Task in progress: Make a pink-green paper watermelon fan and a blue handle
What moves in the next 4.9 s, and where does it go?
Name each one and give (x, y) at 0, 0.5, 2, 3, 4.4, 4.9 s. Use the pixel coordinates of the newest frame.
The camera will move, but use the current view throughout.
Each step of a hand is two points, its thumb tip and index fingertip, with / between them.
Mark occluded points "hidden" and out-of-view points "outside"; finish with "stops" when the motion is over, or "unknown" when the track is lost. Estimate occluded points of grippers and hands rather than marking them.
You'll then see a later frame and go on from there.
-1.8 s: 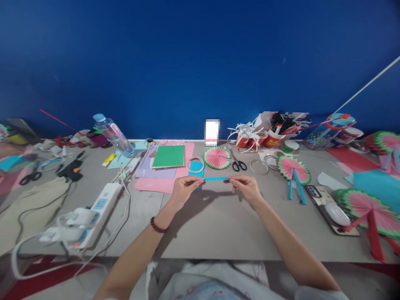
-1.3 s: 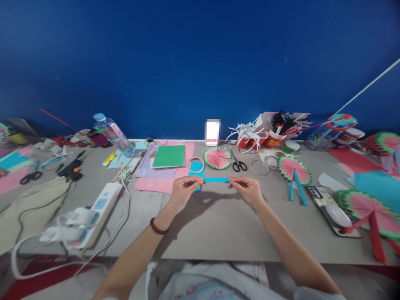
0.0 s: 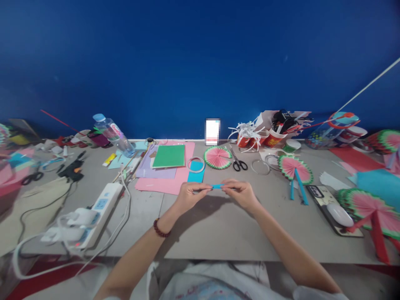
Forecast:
left hand: (209, 190)/(212, 187) (210, 188)/(210, 184) (210, 183)/(209, 182) (210, 183)/(207, 175) (217, 196)/(212, 198) (220, 194)/(222, 199)
right hand: (223, 190)/(220, 188) (223, 187)/(222, 186) (222, 183)/(222, 182) (222, 183)/(222, 175) (222, 185)/(221, 185) (219, 186)/(219, 188)

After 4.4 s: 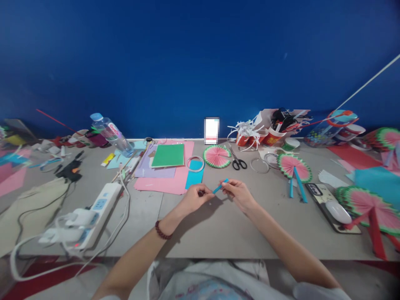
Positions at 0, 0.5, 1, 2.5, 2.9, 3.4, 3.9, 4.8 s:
left hand: (216, 195)/(211, 197) (220, 193)/(222, 198) (220, 193)/(221, 199) (219, 191)/(220, 199) (217, 190)/(219, 199) (218, 191)/(218, 198) (218, 192)/(217, 203) (218, 192)/(220, 200)
right hand: (222, 184)/(221, 184) (218, 185)/(219, 187) (218, 185)/(221, 191) (221, 183)/(219, 190) (219, 186)/(214, 193) (218, 187)/(217, 192) (217, 190)/(217, 193) (225, 180)/(220, 185)

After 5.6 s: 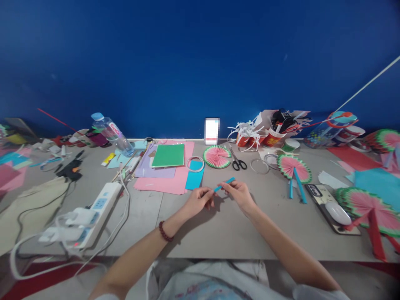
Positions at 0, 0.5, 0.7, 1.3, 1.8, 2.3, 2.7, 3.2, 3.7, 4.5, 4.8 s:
rolled blue paper strip: (219, 188) (218, 188) (218, 187) (222, 185) (220, 187) (223, 186) (224, 185) (223, 183) (222, 193) (208, 190) (207, 188)
left hand: (216, 190)/(218, 198) (215, 190)/(216, 196) (213, 190)/(214, 198) (216, 190)/(217, 192) (214, 189)/(213, 197) (216, 188)/(217, 193) (215, 188)/(213, 193) (217, 193)/(221, 192) (225, 211)/(220, 218) (200, 177)/(202, 180) (197, 175)/(200, 177)
right hand: (221, 183)/(220, 188) (221, 183)/(219, 186) (220, 186)/(217, 186) (219, 186)/(219, 186) (217, 190)/(215, 188) (217, 187)/(216, 189) (217, 187)/(223, 192) (225, 179)/(222, 184) (220, 185)/(219, 194) (210, 196)/(208, 201) (211, 194)/(209, 199)

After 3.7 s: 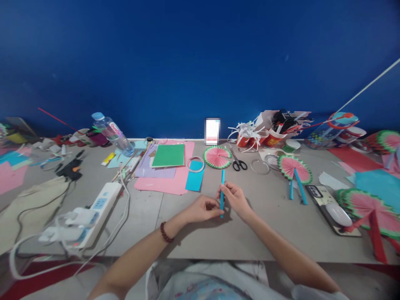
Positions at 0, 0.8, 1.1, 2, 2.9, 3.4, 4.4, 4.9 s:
rolled blue paper strip: (223, 193) (208, 190) (207, 188) (197, 192) (186, 187) (191, 179) (200, 185) (199, 184)
white tape roll: (196, 164) (196, 164) (196, 164) (196, 164) (193, 164) (202, 172) (210, 181) (208, 182)
left hand: (226, 212)/(220, 219) (200, 177)/(202, 180) (197, 175)/(200, 178) (188, 170)/(190, 178) (189, 170)/(188, 176) (203, 179)/(201, 177) (212, 191)/(207, 187) (212, 190)/(208, 175)
right hand: (221, 185)/(219, 194) (210, 197)/(208, 201) (211, 195)/(209, 199) (208, 208)/(204, 211) (198, 169)/(195, 171) (201, 177)/(204, 177) (211, 170)/(208, 175) (209, 171)/(205, 170)

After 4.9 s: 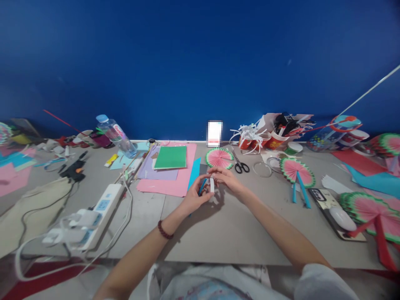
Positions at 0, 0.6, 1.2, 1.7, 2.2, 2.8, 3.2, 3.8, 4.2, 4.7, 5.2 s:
rolled blue paper strip: (202, 187) (204, 188) (204, 189) (206, 193) (207, 193) (205, 192) (207, 195) (206, 194) (206, 191) (208, 191) (209, 188)
white tape roll: (212, 185) (212, 192) (215, 187) (217, 186) (220, 185) (219, 182) (221, 184) (220, 186) (221, 187) (221, 188) (219, 185)
black-handled scissors: (239, 164) (239, 164) (238, 164) (242, 166) (240, 197) (238, 214) (239, 212) (236, 210) (234, 213) stops
left hand: (216, 192)/(212, 178) (215, 194)/(212, 182) (215, 198)/(213, 180) (215, 197)/(213, 198) (215, 194)/(216, 198) (214, 192)/(214, 195) (212, 194)/(216, 200) (214, 195)/(216, 197) (216, 190)/(213, 199) (217, 189)/(212, 202) (217, 188)/(215, 194)
right hand: (212, 174)/(208, 172) (211, 180)/(205, 177) (239, 167)/(238, 164) (243, 170)/(246, 172) (246, 201)/(234, 207) (249, 221)/(235, 227) (250, 216)/(236, 226) (244, 211)/(234, 222) (239, 214)/(232, 223) (238, 216)/(229, 227) (236, 212)/(229, 223)

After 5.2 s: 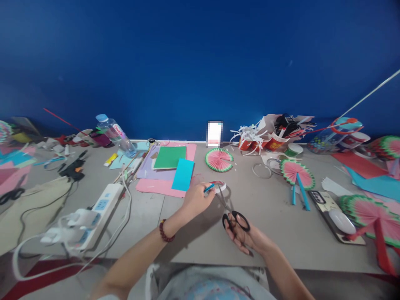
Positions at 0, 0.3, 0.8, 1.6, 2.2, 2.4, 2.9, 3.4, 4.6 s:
rolled blue paper strip: (208, 189) (207, 189) (205, 187) (204, 188) (204, 188) (205, 188) (206, 191) (201, 200) (118, 208)
white tape roll: (218, 187) (218, 186) (220, 187) (221, 185) (221, 185) (221, 186) (225, 194) (227, 194) (242, 185)
black-handled scissors: (230, 213) (230, 213) (229, 212) (229, 211) (229, 211) (229, 211) (236, 213) (251, 196) (250, 189)
blue rectangular paper sheet: (183, 175) (183, 175) (183, 175) (183, 175) (183, 175) (183, 175) (183, 175) (183, 175) (141, 174)
left hand: (215, 189)/(213, 195) (214, 187)/(216, 190) (215, 184)/(214, 191) (216, 185)/(215, 189) (216, 186)/(215, 189) (216, 186)/(214, 193) (218, 188)/(215, 195) (214, 185)/(213, 194) (148, 182)/(131, 172)
right hand: (235, 214)/(228, 225) (235, 213)/(227, 223) (234, 214)/(225, 223) (233, 215)/(228, 223) (232, 215)/(229, 224) (232, 216)/(229, 224) (244, 214)/(231, 225) (241, 205)/(244, 200) (245, 196)/(250, 192)

